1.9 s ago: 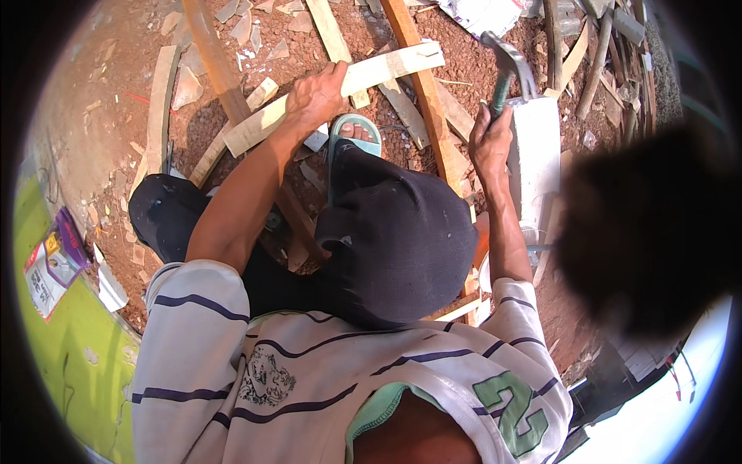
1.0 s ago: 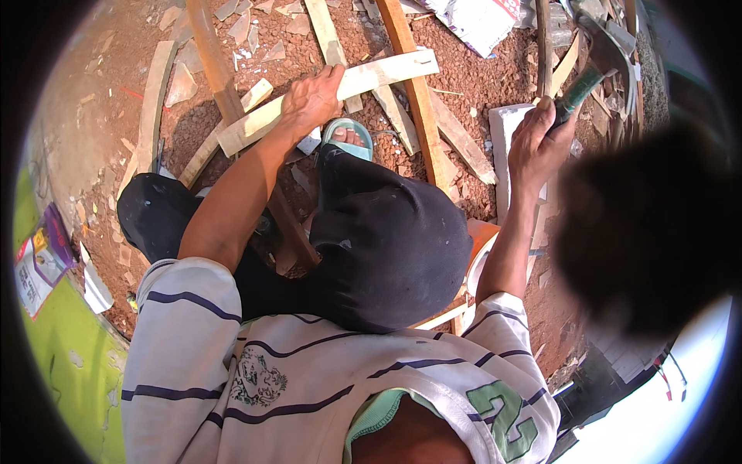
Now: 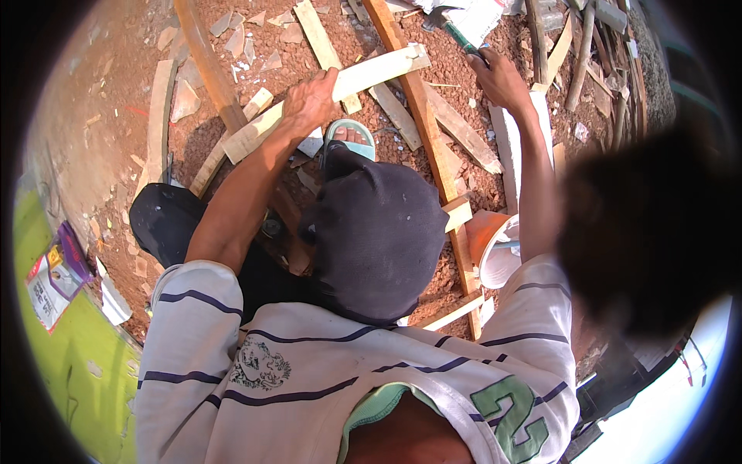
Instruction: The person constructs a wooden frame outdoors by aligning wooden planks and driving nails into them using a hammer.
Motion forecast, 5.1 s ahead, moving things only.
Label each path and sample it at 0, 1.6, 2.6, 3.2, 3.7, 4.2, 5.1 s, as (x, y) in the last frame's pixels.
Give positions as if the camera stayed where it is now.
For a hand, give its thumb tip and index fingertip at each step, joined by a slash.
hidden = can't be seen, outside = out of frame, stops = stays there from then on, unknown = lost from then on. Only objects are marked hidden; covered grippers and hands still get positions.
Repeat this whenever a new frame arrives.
claw hammer with green handle: (457, 35) (451, 82) (548, 126) (525, 40) (481, 61) (445, 82) (537, 51)
right hand: (471, 56)/(477, 69) (468, 108)/(472, 113) (488, 98)/(485, 105) (499, 81)/(496, 92) (529, 101)/(515, 106) (454, 102)/(462, 110) (493, 84)/(489, 91)

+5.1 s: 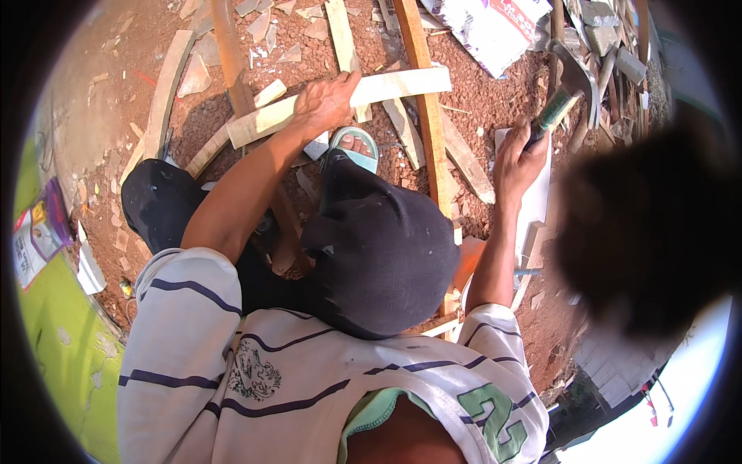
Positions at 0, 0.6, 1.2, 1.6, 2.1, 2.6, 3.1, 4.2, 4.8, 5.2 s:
claw hammer with green handle: (562, 99) (491, 196) (477, 207) (371, 145) (245, 92) (224, 114) (232, 118) (239, 117) stops
pale wooden plank: (339, 95) (340, 86) (352, 84) (352, 84) (352, 84) (352, 84) (338, 91) stops
left hand: (350, 102)/(352, 80) (350, 105)/(355, 75) (405, 172)/(405, 159) (387, 136)/(383, 135) (279, 91)/(279, 87) (251, 132)/(237, 117) (253, 135)/(239, 110) (259, 126)/(247, 108) (258, 129)/(248, 109) (259, 130)/(248, 114)
right hand: (513, 122)/(507, 127) (463, 205)/(457, 215) (451, 219)/(456, 218) (478, 242)/(485, 238) (483, 249)/(479, 251) (522, 274)/(521, 277) (439, 135)/(435, 137) (343, 125)/(339, 119) (324, 126)/(318, 120) (278, 119)/(273, 114)

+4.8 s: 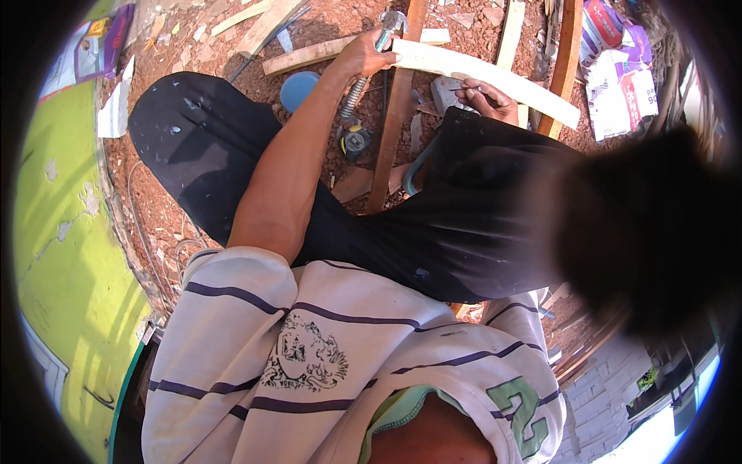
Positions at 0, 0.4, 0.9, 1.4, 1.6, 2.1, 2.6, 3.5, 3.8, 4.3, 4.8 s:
claw hammer with green handle: (384, 38) (381, 39) (372, 40) (364, 43) (370, 39) (374, 26) (402, 43) (399, 20) (403, 29) (376, 39) (383, 32)
left hand: (401, 56)/(395, 35) (401, 58)/(392, 39) (396, 56)/(384, 38) (395, 59)/(381, 39) (391, 55)/(384, 45) (382, 39)/(364, 36) (393, 64)/(393, 36) (388, 64)/(381, 25) (388, 66)/(380, 30) (371, 71)/(364, 52) (374, 44)/(370, 35)
right hand: (469, 91)/(465, 83) (440, 59)/(433, 52) (423, 51)/(418, 45) (420, 49)/(414, 41) (412, 49)/(407, 41) (418, 48)/(413, 42) (414, 52)/(409, 44) (410, 53)/(406, 44) (411, 52)/(407, 45) (428, 69)/(439, 34) (438, 74)/(448, 52)

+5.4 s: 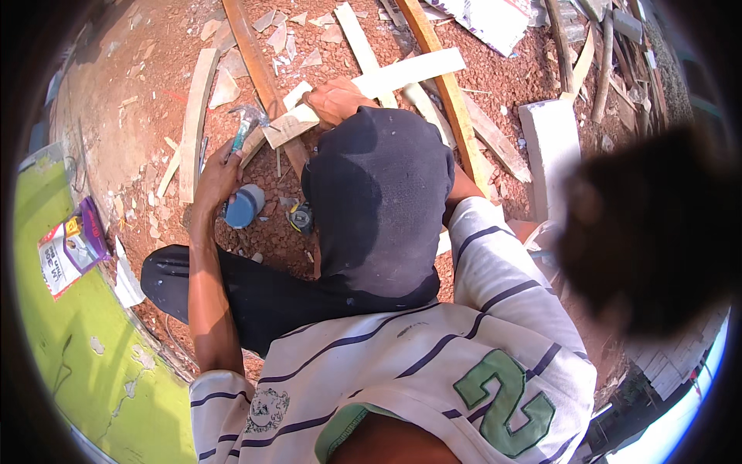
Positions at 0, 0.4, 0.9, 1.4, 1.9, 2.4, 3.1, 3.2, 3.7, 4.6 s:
claw hammer with green handle: (241, 135) (237, 134) (243, 128) (246, 119) (260, 144) (198, 117) (239, 137) (246, 134) (262, 100) (243, 139)
left hand: (241, 150)/(243, 138) (239, 146)/(237, 135) (247, 144)/(248, 131) (243, 133)/(244, 125) (267, 169)/(259, 167) (215, 146)/(216, 148) (262, 155)/(253, 159) (269, 154)/(258, 158) (283, 124)/(270, 125) (254, 165)/(245, 171)

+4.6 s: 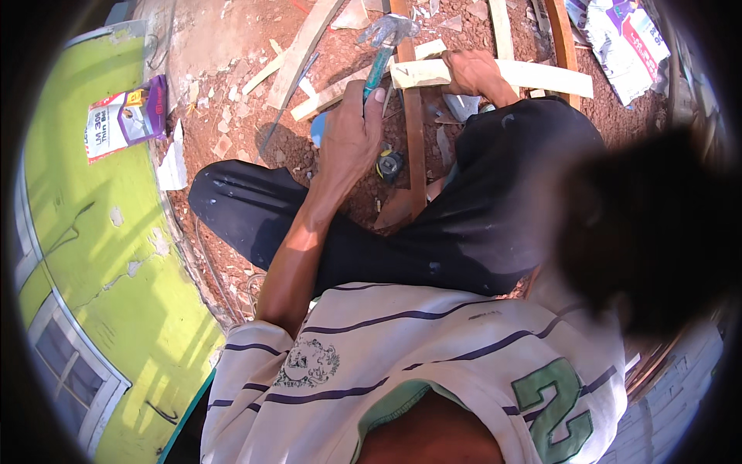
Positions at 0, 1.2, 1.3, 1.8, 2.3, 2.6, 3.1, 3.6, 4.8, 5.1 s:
claw hammer with green handle: (378, 65) (384, 83) (387, 39) (348, 22) (379, 56) (361, 50) (366, 48) (390, 80) (391, 67) (384, 100)
left hand: (382, 94)/(366, 96) (385, 99)/(369, 99) (391, 73)/(371, 78) (372, 63)/(359, 61) (377, 82)/(367, 89) (359, 64)/(357, 71) (367, 63)/(361, 68) (390, 110)/(381, 103) (392, 95)/(378, 102) (382, 98)/(367, 104)

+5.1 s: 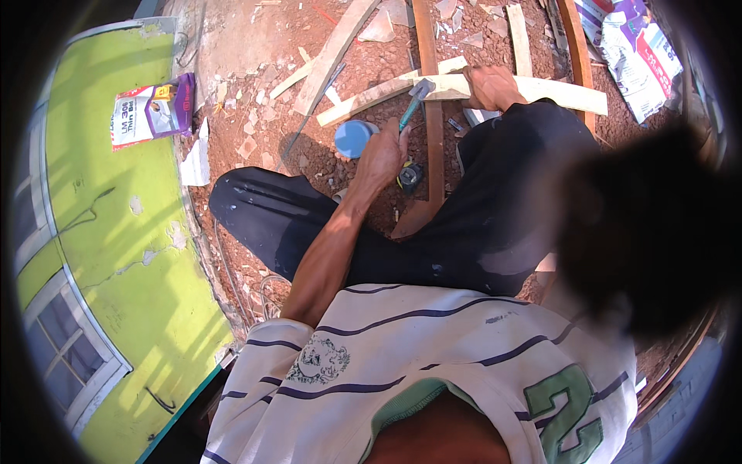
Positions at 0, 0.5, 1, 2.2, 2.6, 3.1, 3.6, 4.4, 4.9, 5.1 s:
claw hammer with green handle: (412, 108) (408, 106) (394, 42) (404, 79) (349, 97) (403, 107) (403, 98) (404, 95) (411, 103) (376, 19)
left hand: (410, 106)/(395, 110) (407, 111)/(395, 113) (397, 60)/(389, 73) (404, 102)/(398, 92) (377, 102)/(378, 97) (401, 114)/(390, 119) (404, 108)/(392, 109) (415, 103)/(403, 107) (407, 119)/(393, 119) (402, 51)/(388, 67)
right hand: (468, 101)/(473, 80) (466, 100)/(472, 78) (476, 98)/(482, 81) (478, 97)/(483, 77) (471, 98)/(475, 78) (469, 84)/(472, 72) (467, 78)/(468, 71) (481, 89)/(488, 74) (481, 89)/(487, 75) (485, 94)/(492, 81)

